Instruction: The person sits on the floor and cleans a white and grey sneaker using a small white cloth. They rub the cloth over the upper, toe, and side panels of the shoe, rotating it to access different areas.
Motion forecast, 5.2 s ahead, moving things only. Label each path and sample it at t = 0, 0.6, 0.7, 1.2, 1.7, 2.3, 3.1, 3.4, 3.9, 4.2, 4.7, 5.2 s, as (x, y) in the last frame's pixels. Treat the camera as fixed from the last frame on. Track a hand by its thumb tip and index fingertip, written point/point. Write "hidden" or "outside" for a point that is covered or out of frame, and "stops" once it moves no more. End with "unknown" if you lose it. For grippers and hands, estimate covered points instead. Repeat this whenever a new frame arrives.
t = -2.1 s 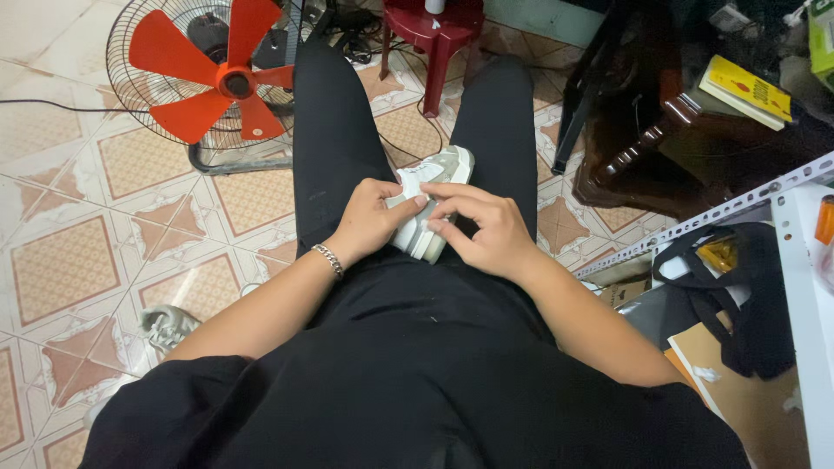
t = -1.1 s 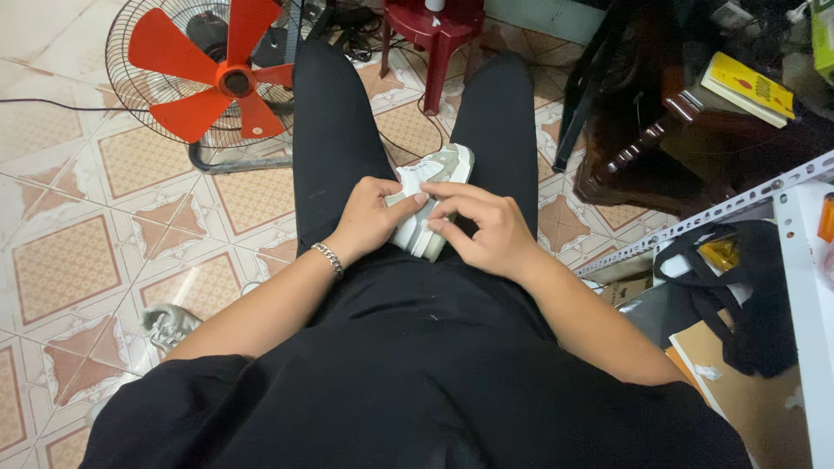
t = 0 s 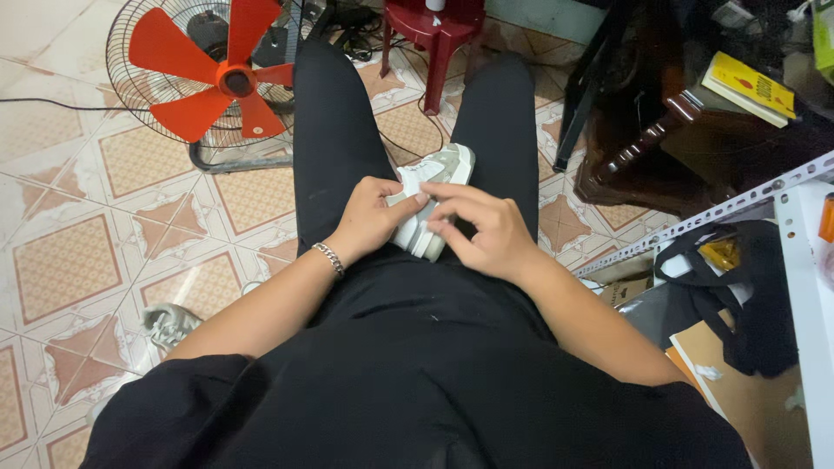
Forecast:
small white cloth: (427, 223) (429, 219) (437, 211) (450, 196) (464, 205) (454, 209) (459, 219) (448, 240) (457, 224) (436, 248) (445, 240) (446, 239)
left hand: (422, 196)/(409, 215) (425, 200)/(415, 212) (421, 215)/(419, 210) (430, 220)/(417, 198) (454, 262)/(422, 208) (452, 235)/(413, 183) (457, 243)/(460, 178) (450, 238)/(444, 176) (453, 237)/(440, 181) (453, 238)/(439, 182) (449, 233)/(435, 176) (453, 234)/(433, 177)
right hand: (430, 223)/(430, 225) (430, 219)/(433, 219) (440, 212)/(443, 211) (452, 195)/(455, 196) (468, 204)/(468, 207) (454, 205)/(457, 204) (461, 215)/(462, 213) (450, 237)/(453, 236) (463, 218)/(464, 221) (440, 245)/(447, 244) (444, 234)/(448, 236) (446, 234)/(451, 234)

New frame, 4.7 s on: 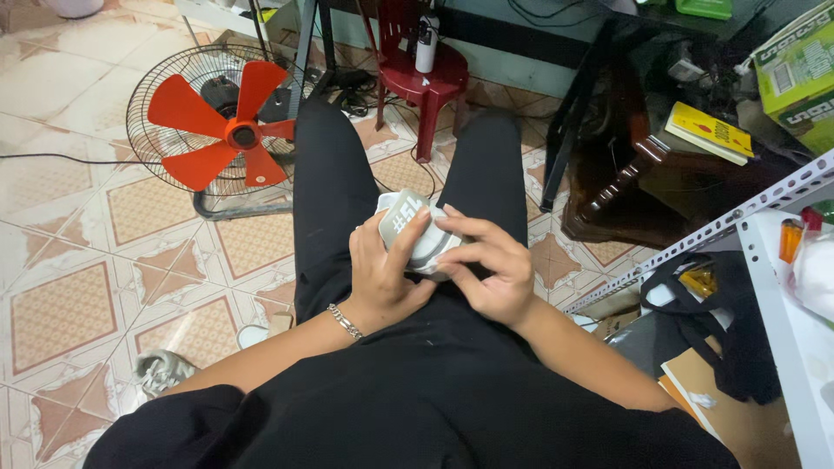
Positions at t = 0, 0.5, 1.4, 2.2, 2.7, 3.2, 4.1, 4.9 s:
small white cloth: (435, 264) (436, 263) (429, 267) (451, 246) (444, 253) (437, 259) (440, 255) (451, 246)
right hand: (435, 259)/(438, 260) (437, 259)/(441, 259) (431, 262)/(436, 261) (451, 244)/(456, 246) (447, 246)/(452, 248) (439, 255)/(442, 254) (445, 251)/(447, 254) (453, 243)/(458, 244)

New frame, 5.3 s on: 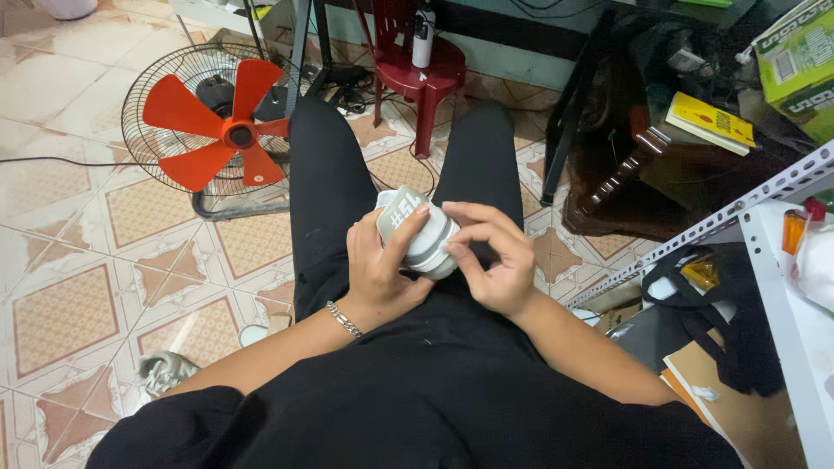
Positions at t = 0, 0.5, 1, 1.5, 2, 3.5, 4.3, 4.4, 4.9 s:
left hand: (446, 260)/(425, 206) (442, 256)/(424, 205) (443, 256)/(423, 204) (441, 256)/(423, 205) (445, 258)/(431, 205) (452, 268)/(442, 209) (448, 266)/(442, 229) (448, 267)/(441, 231) (446, 268)/(445, 241)

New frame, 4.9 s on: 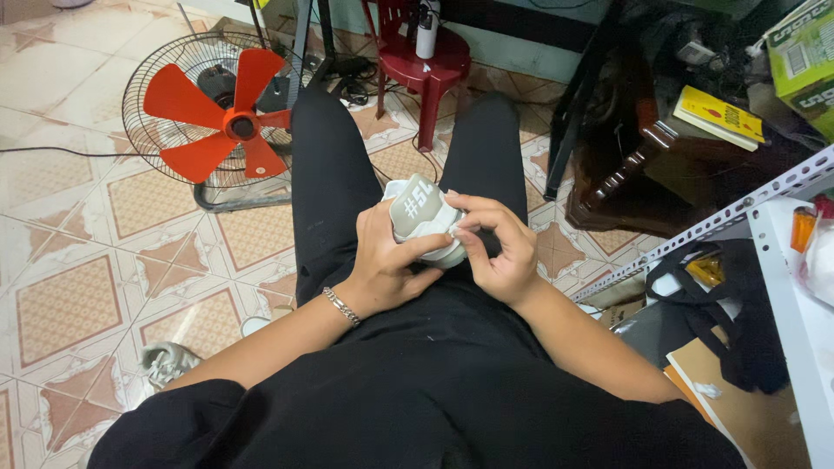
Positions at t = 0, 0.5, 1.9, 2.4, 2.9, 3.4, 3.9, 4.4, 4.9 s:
white and grey sneaker: (425, 220) (425, 220) (409, 215) (408, 212) (420, 211) (416, 213) (417, 204) (441, 184) (441, 186)
small white cloth: (455, 231) (455, 230) (420, 256) (439, 242) (448, 231) (451, 227) (444, 224) (476, 183) (503, 167)
left hand: (450, 264)/(449, 237) (450, 265)/(451, 239) (439, 248)/(426, 212) (429, 242)/(426, 203) (445, 253)/(396, 182) (447, 249)/(392, 179) (438, 244)/(390, 169) (414, 247)/(392, 186) (425, 226)/(402, 191)
right hand: (455, 227)/(459, 226) (456, 227)/(458, 226) (419, 247)/(425, 251) (447, 231)/(445, 238) (450, 226)/(456, 226) (455, 222)/(460, 219) (446, 219)/(450, 220) (478, 179)/(481, 183) (509, 170)/(504, 172)

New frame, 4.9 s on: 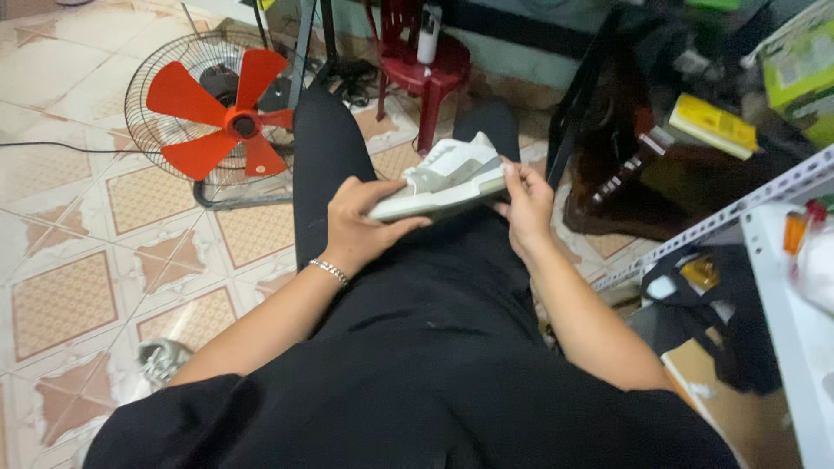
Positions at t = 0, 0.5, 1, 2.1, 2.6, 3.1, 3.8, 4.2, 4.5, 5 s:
small white cloth: (503, 163) (472, 187) (468, 195) (465, 196) (461, 200) (466, 197) (450, 208) (452, 206) (451, 208) (446, 210)
left hand: (425, 219)/(403, 183) (425, 215)/(407, 187) (430, 219)/(407, 193) (431, 218)/(411, 194) (430, 222)/(423, 204) (429, 221)/(423, 205) stops
right hand: (510, 166)/(504, 169) (475, 186)/(478, 183) (470, 194)/(470, 195) (467, 196)/(468, 199) (465, 200)/(466, 202) (470, 195)/(470, 195) (452, 207)/(455, 208) stops

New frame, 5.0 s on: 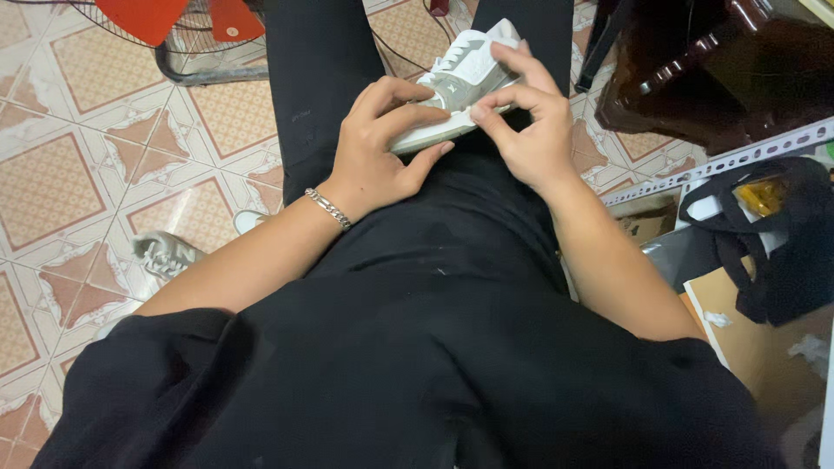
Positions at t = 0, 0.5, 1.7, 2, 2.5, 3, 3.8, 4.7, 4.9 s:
small white cloth: (470, 111) (487, 99) (498, 90) (486, 100) (500, 89) (523, 64) (503, 94) (468, 119) (457, 131)
right hand: (477, 104)/(479, 108) (491, 96)/(495, 98) (503, 88)/(504, 90) (493, 101)/(494, 101) (508, 85)/(507, 84) (529, 62)/(528, 68) (507, 93)/(509, 95) (473, 113)/(477, 119) (461, 123)/(464, 131)

